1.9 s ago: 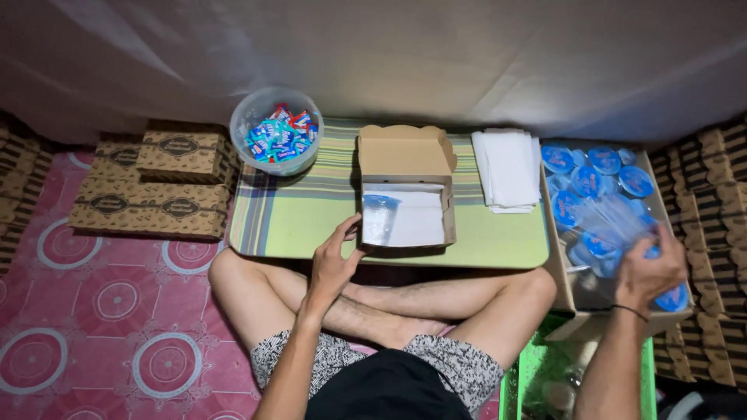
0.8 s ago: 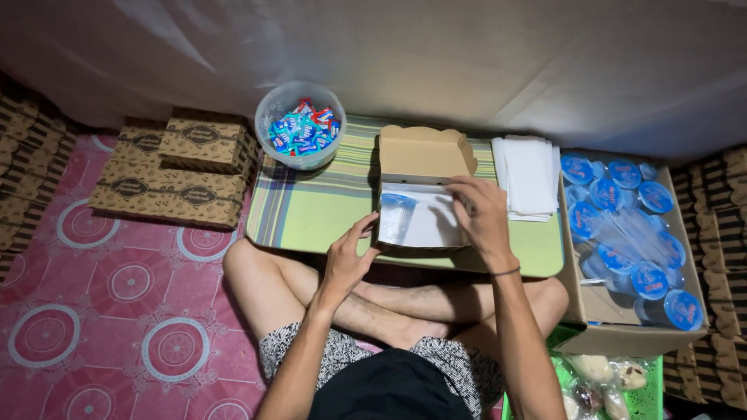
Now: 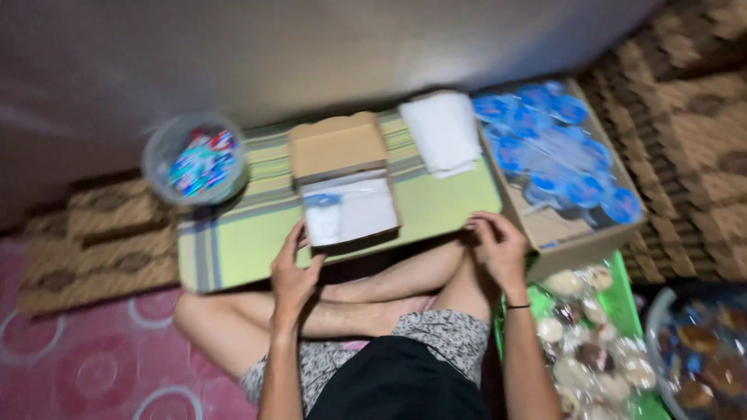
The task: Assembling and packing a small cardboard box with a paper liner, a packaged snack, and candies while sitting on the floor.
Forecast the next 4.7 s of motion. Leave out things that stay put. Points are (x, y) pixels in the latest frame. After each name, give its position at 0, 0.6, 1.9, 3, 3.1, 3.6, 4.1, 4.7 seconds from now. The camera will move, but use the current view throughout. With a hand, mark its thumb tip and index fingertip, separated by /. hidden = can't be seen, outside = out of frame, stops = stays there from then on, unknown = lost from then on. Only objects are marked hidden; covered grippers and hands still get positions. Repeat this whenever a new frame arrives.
blue Susu Vanila snack packet: hidden hidden (702, 350) (564, 271) (519, 251) (361, 239) (338, 240) (352, 250)
left hand: (326, 257)/(301, 221) (318, 259)/(302, 218) (316, 259)/(298, 220) (326, 260)/(302, 219) (332, 258)/(303, 219) (310, 259)/(323, 231) (318, 248)/(324, 236) (328, 244)/(332, 237)
right hand: (479, 222)/(473, 215) (670, 349)/(713, 362) (678, 339)/(709, 346) (591, 277)/(601, 254) (535, 252)/(547, 223) (375, 306)/(357, 271) (393, 242)/(393, 202) (388, 235)/(386, 217)

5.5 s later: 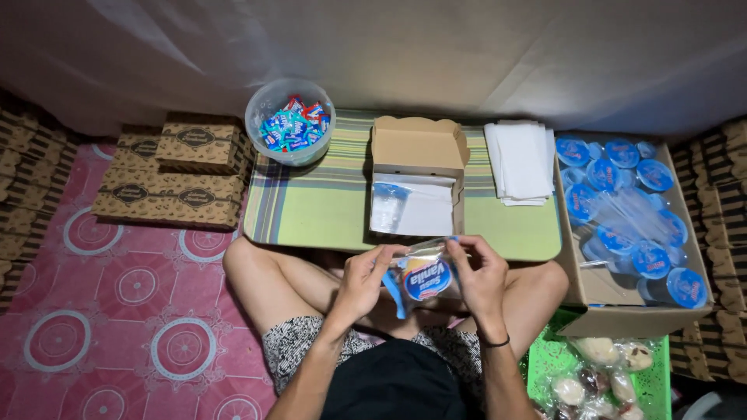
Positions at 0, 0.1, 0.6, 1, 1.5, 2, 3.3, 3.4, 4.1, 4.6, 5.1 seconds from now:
blue Susu Vanila snack packet: (423, 275) (422, 276) (412, 289) (411, 251) (420, 271) (426, 269) (424, 255) (421, 256) (445, 196) (429, 196) (431, 196)
left hand: (392, 248)/(411, 253) (390, 252)/(405, 258) (416, 280)/(417, 267) (402, 247)/(398, 227) (407, 237)/(405, 232) (404, 233)/(409, 229) (392, 260)/(390, 226) (388, 260)/(386, 223) (426, 189)/(424, 162) (415, 188)/(411, 170) (422, 200)/(421, 188)
right hand: (449, 244)/(449, 241) (449, 244)/(445, 243) (413, 259)/(416, 236) (432, 253)/(433, 232) (452, 244)/(446, 244) (462, 236)/(454, 239) (461, 254)/(465, 229) (461, 256)/(472, 222) (468, 185)/(479, 151) (449, 187)/(453, 168) (441, 212)/(441, 189)

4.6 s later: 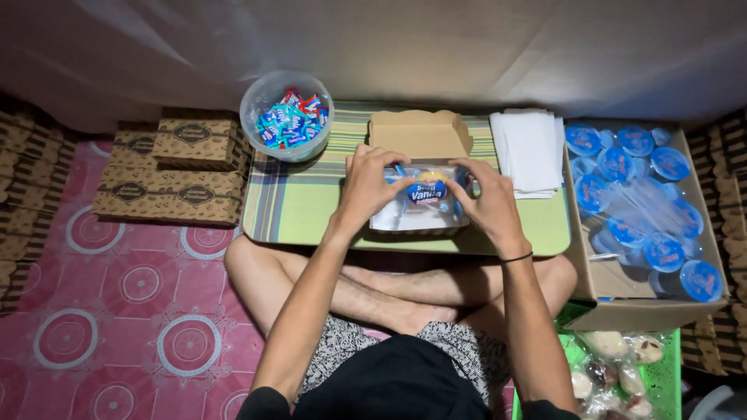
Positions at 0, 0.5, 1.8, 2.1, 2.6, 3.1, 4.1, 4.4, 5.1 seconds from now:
cream cake in clear wrapper: (648, 349) (648, 349) (648, 349) (648, 349) (648, 349) (648, 349) (638, 371) (668, 391) (499, 274)
left hand: (413, 184)/(408, 165) (420, 195)/(418, 183) (411, 204)/(424, 174) (417, 204)/(423, 172) (389, 239)/(379, 193) (382, 254)/(375, 197) (384, 258)/(377, 203) (381, 258)/(375, 203) (389, 260)/(373, 202)
right hand: (446, 182)/(450, 163) (439, 208)/(439, 184) (446, 205)/(448, 201) (447, 205)/(446, 198) (473, 212)/(469, 199) (508, 257)/(502, 246) (622, 364)/(651, 377) (641, 381)/(691, 398) (475, 272)/(503, 259)

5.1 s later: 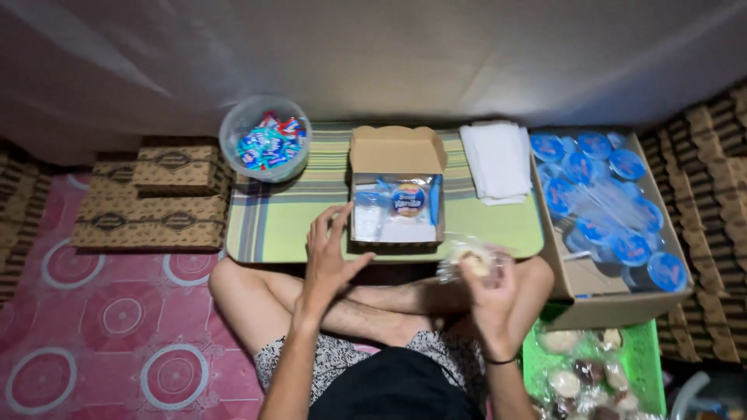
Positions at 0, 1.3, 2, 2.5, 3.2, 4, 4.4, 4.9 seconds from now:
cream cake in clear wrapper: (473, 261) (393, 265) (395, 252) (394, 248) (388, 246) (399, 254) stops
left hand: (371, 258)/(352, 203) (367, 226)/(376, 224) (381, 257)/(376, 238) (379, 253)/(374, 253) (370, 249)/(362, 260) (386, 258)/(378, 261) (388, 262)/(376, 262) (380, 257)/(366, 252)
right hand: (452, 263)/(478, 249) (427, 231)/(417, 237) (416, 266)/(417, 258) (412, 263)/(415, 249) (409, 271)/(408, 253) (412, 268)/(412, 272) (421, 272)/(427, 248) (419, 263)/(413, 246)

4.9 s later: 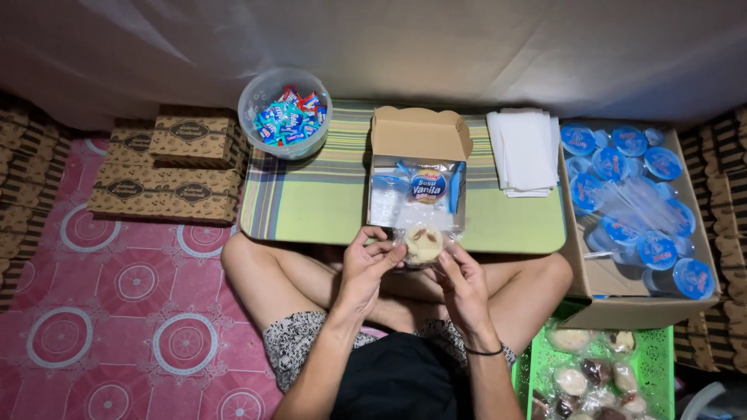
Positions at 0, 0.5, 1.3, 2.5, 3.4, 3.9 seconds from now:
left hand: (402, 245)/(386, 238) (411, 247)/(405, 243) (409, 251)/(406, 238) (420, 264)/(412, 236) (409, 265)/(409, 236) (413, 264)/(406, 241)
right hand: (442, 255)/(436, 235) (422, 271)/(433, 242) (438, 261)/(446, 234) (443, 258)/(442, 245) (440, 268)/(449, 247) (445, 268)/(453, 246)

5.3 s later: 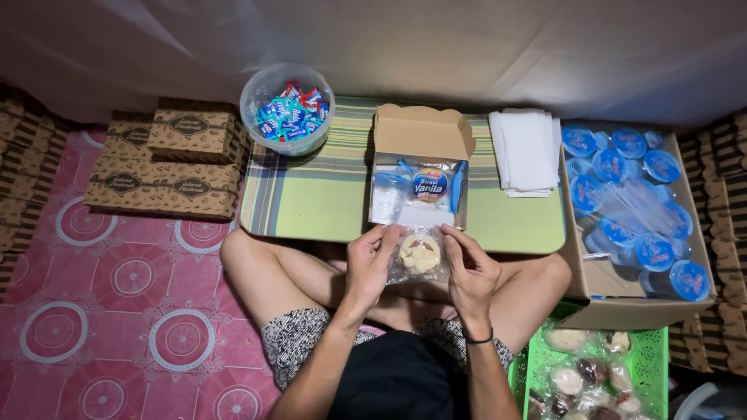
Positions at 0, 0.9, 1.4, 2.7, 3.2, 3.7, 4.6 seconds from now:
cream cake in clear wrapper: (419, 253) (427, 254) (435, 248) (436, 247) (424, 242) (437, 205) (428, 203)
left hand: (397, 227)/(409, 230) (407, 226)/(400, 209) (411, 232)/(421, 223) (425, 257)/(419, 245) (412, 246)/(402, 236) (415, 215)/(417, 201) (408, 194)/(413, 192)
right hand: (446, 238)/(441, 229) (454, 247)/(446, 233) (463, 243)/(455, 230) (465, 240)/(460, 225) (424, 267)/(445, 236) (439, 223)/(462, 192) (440, 221)/(446, 190)

